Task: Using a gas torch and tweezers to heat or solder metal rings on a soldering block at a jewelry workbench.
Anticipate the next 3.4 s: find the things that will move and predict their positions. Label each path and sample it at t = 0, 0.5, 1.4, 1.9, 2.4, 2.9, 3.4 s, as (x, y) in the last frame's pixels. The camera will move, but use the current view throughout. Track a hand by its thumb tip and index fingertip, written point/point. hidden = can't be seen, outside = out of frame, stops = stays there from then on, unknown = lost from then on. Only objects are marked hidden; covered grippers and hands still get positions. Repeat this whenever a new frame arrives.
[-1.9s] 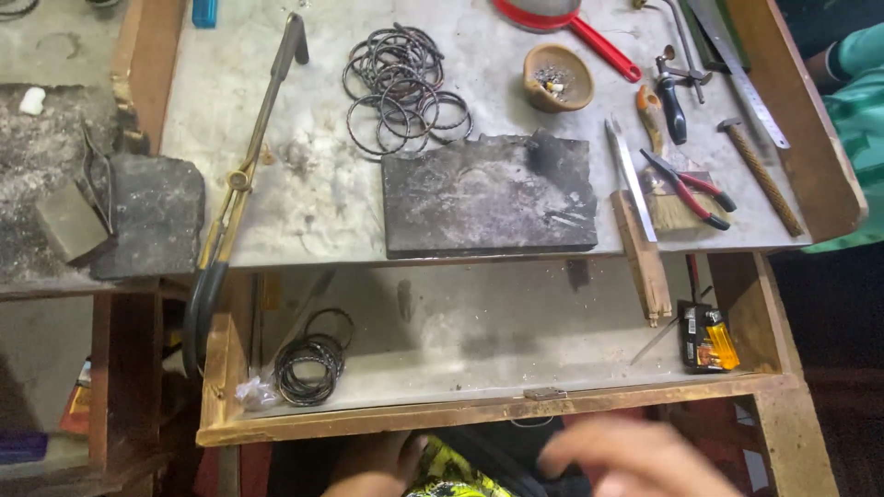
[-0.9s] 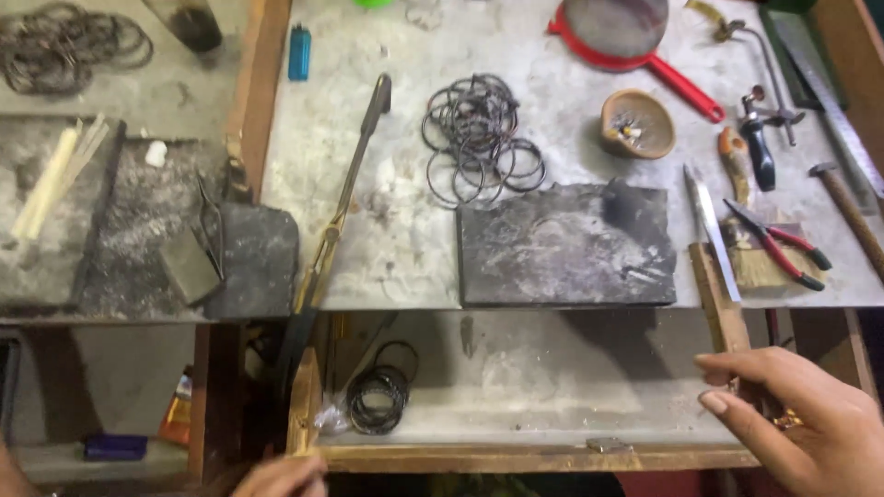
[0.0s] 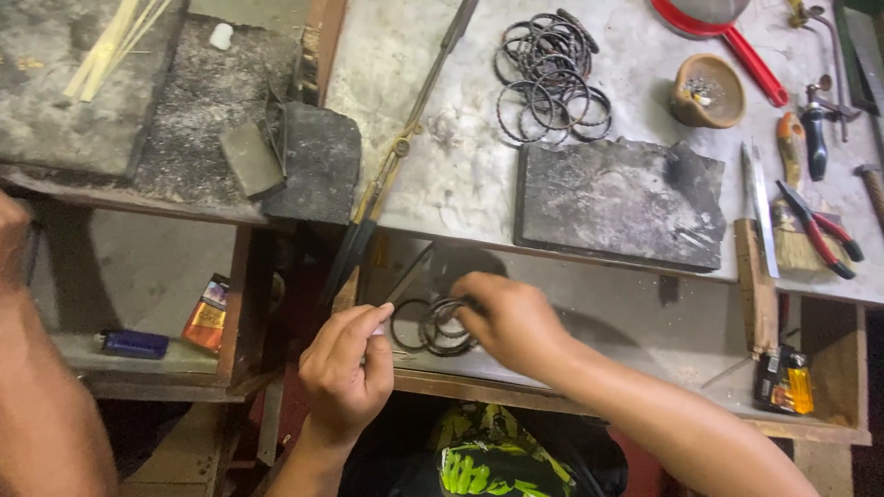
yellow lighter: (800, 384) (800, 384) (800, 384) (800, 384) (800, 384) (800, 384) (867, 392)
stack of dark metal rings: (450, 326) (516, 349) (473, 183) stops
left hand: (370, 323)/(387, 308) (521, 377)/(509, 312) (506, 233)/(506, 170) (424, 353)/(414, 312) (414, 318)/(419, 312) (362, 265)/(342, 235) (412, 186)/(378, 147)
right hand: (457, 315)/(454, 295) (537, 328)/(527, 307) (658, 183)/(663, 164) (725, 385)/(709, 356) (636, 399)/(626, 375) (813, 395)/(829, 378) (867, 373)/(851, 360)

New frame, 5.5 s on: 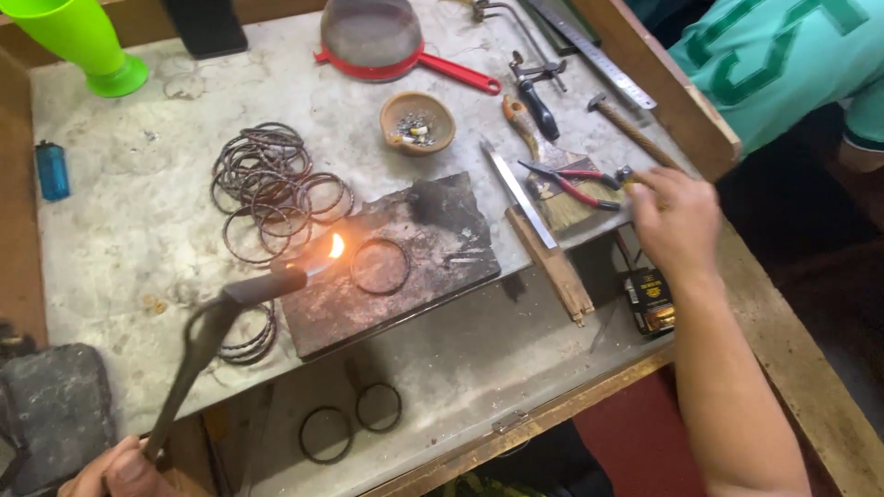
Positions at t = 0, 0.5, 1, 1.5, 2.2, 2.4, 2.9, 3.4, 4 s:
brass gas torch: (197, 352) (196, 378) (222, 381) (190, 382) (222, 375) (234, 376) (262, 376) (255, 376) (264, 373)
long steel tweezers: (519, 195) (508, 176) (568, 244) (554, 265) (488, 251) (489, 253) (499, 248) (490, 281) (507, 274)
dark metal ring: (380, 266) (380, 266) (380, 266) (380, 266) (380, 266) (386, 277) (399, 268) (380, 275) (380, 275)
left hand: (115, 435)/(153, 449) (99, 466)/(121, 442) (113, 460)/(130, 441) (86, 473)/(116, 449) (123, 456)/(141, 437) (128, 456)/(142, 438) (140, 456)/(155, 435) (135, 459)/(151, 438) (150, 450)/(163, 432)
right hand: (642, 186)/(639, 177) (513, 210)/(519, 187) (561, 237)/(537, 242) (539, 263)/(528, 276) (455, 265)/(458, 249) (453, 266)/(450, 253) (458, 273)/(450, 255) (445, 298)/(439, 288) (464, 294)/(459, 276)

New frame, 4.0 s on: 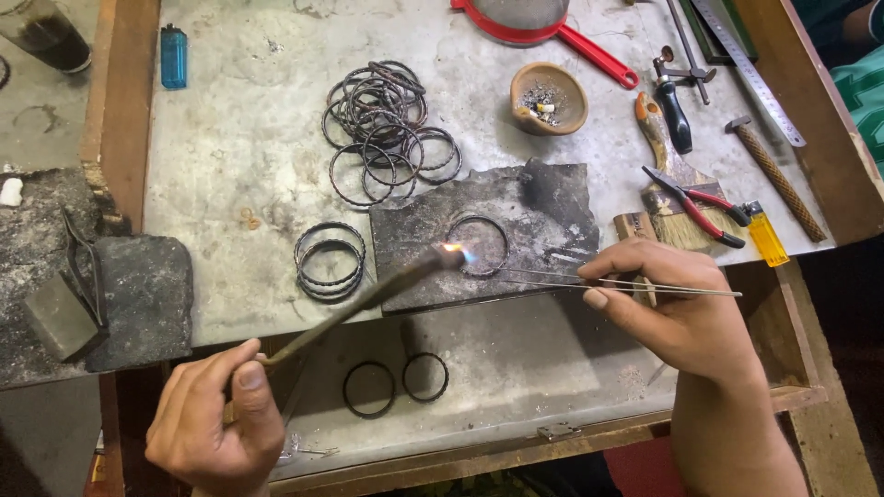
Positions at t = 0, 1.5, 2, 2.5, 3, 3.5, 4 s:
brass gas torch: (345, 313) (400, 304) (395, 287) (399, 303) (406, 283) (415, 259) (416, 273)
long steel tweezers: (622, 284) (626, 342) (629, 343) (606, 345) (596, 351) stops
left hand: (247, 363)/(254, 346) (305, 336)/(296, 318) (304, 320)/(293, 300) (303, 337)/(293, 317) (316, 317)/(305, 299) (329, 296)/(315, 282) (335, 305)/(323, 291)
right hand: (588, 295)/(585, 274) (611, 333)/(607, 328) (614, 334)/(611, 328) (592, 340)/(589, 333) (581, 343)/(580, 331) stops

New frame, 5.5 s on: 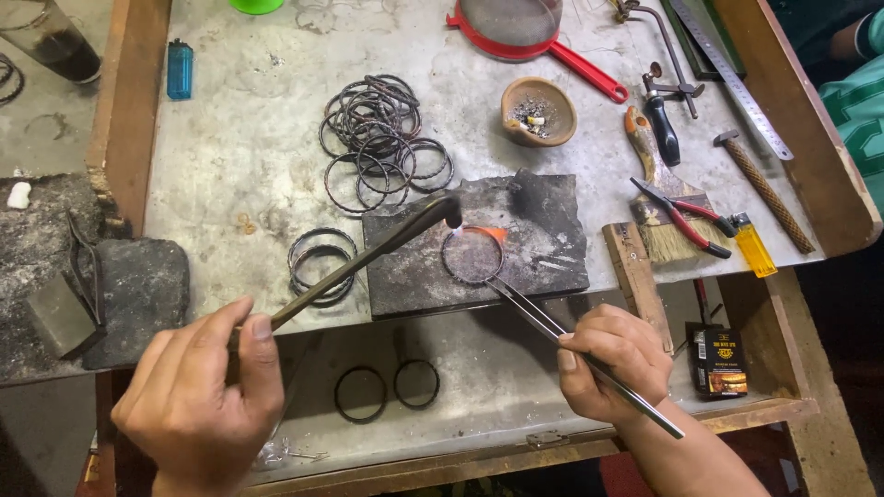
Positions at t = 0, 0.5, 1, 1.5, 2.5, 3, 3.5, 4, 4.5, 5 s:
brass gas torch: (341, 273) (318, 296) (325, 287) (326, 307) (334, 326) (315, 301) (339, 331) (336, 326) (337, 330) (325, 328)
long steel tweezers: (586, 358) (587, 354) (590, 353) (592, 351) (597, 350) (600, 349) (603, 346) (607, 344) (612, 342) (615, 342)
left hand: (257, 315)/(248, 300) (224, 342)/(219, 331) (232, 337)/(225, 322) (221, 357)/(219, 343) (220, 375)/(225, 357) (211, 358)/(208, 346) (235, 382)/(232, 364) (231, 380)/(231, 363) (235, 385)/(232, 367) (228, 388)/(222, 367)
right hand: (567, 347)/(568, 338) (570, 345)/(569, 337) (573, 344)/(573, 335) (574, 341)/(573, 334) (578, 340)/(578, 332) (581, 339)/(580, 329) (586, 338)/(585, 328) (590, 339)/(590, 327) (598, 334)/(597, 324) (601, 333)/(600, 323)

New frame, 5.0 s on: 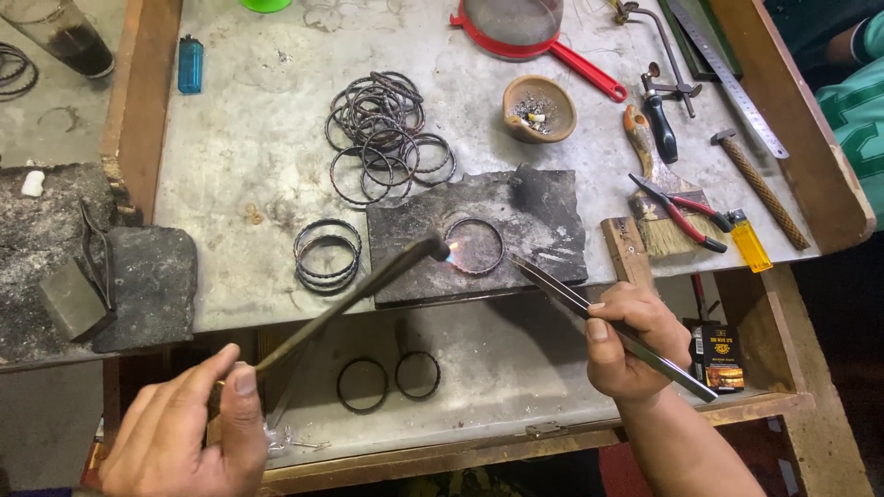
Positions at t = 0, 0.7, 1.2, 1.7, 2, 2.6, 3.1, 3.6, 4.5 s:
brass gas torch: (331, 312) (392, 300) (368, 317) (401, 281) (404, 254) (356, 255) (342, 310) (396, 301) (346, 281)
long steel tweezers: (613, 329) (637, 324) (641, 328) (649, 328) (650, 326) (643, 326) (642, 327) (643, 324) (616, 316)
left hand: (239, 365)/(233, 347) (308, 340)/(297, 328) (277, 370)/(267, 348) (316, 319)/(306, 308) (325, 290)/(315, 281) (271, 299)/(264, 291) (253, 366)/(249, 343) (310, 338)/(301, 329) (257, 330)/(248, 322)
right hand: (600, 320)/(599, 310) (626, 315)/(626, 308) (628, 314)/(628, 309) (634, 314)/(634, 307) (635, 313)/(634, 306) (630, 314)/(629, 306) (627, 313)/(628, 306) (631, 312)/(630, 306) (599, 312)/(610, 297)

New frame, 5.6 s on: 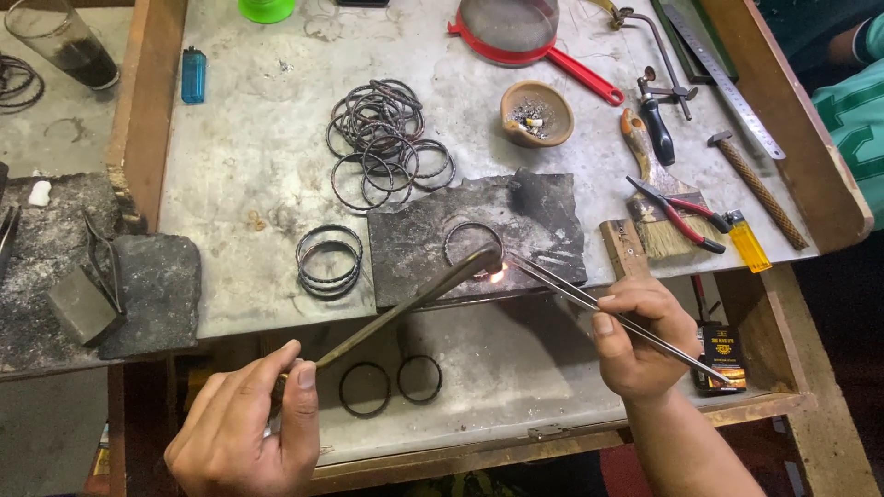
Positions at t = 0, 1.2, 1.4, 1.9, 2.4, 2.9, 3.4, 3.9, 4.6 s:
brass gas torch: (387, 318) (300, 323) (224, 308) (212, 313) (349, 312) (435, 265) (399, 246) (369, 293) (409, 245)
long steel tweezers: (617, 318) (608, 322) (575, 319) (585, 287) (625, 286) (645, 293) stops
dark metal ring: (472, 250) (472, 250) (472, 250) (481, 259) (499, 240) stops
left hand: (300, 360)/(293, 346) (217, 404)/(201, 374) (141, 397)/(140, 376) (117, 406)/(126, 387) (267, 385)/(247, 348) (353, 309)/(340, 295) (319, 294)/(304, 283) (279, 342)/(270, 333) (332, 291)/(318, 279)
right hand: (604, 312)/(607, 304) (583, 314)/(591, 305) (552, 318)/(562, 307) (576, 290)/(569, 284) (607, 276)/(606, 266) (631, 283)/(629, 278) (628, 288)/(630, 282) (632, 290)/(636, 284) (633, 288)/(638, 285)

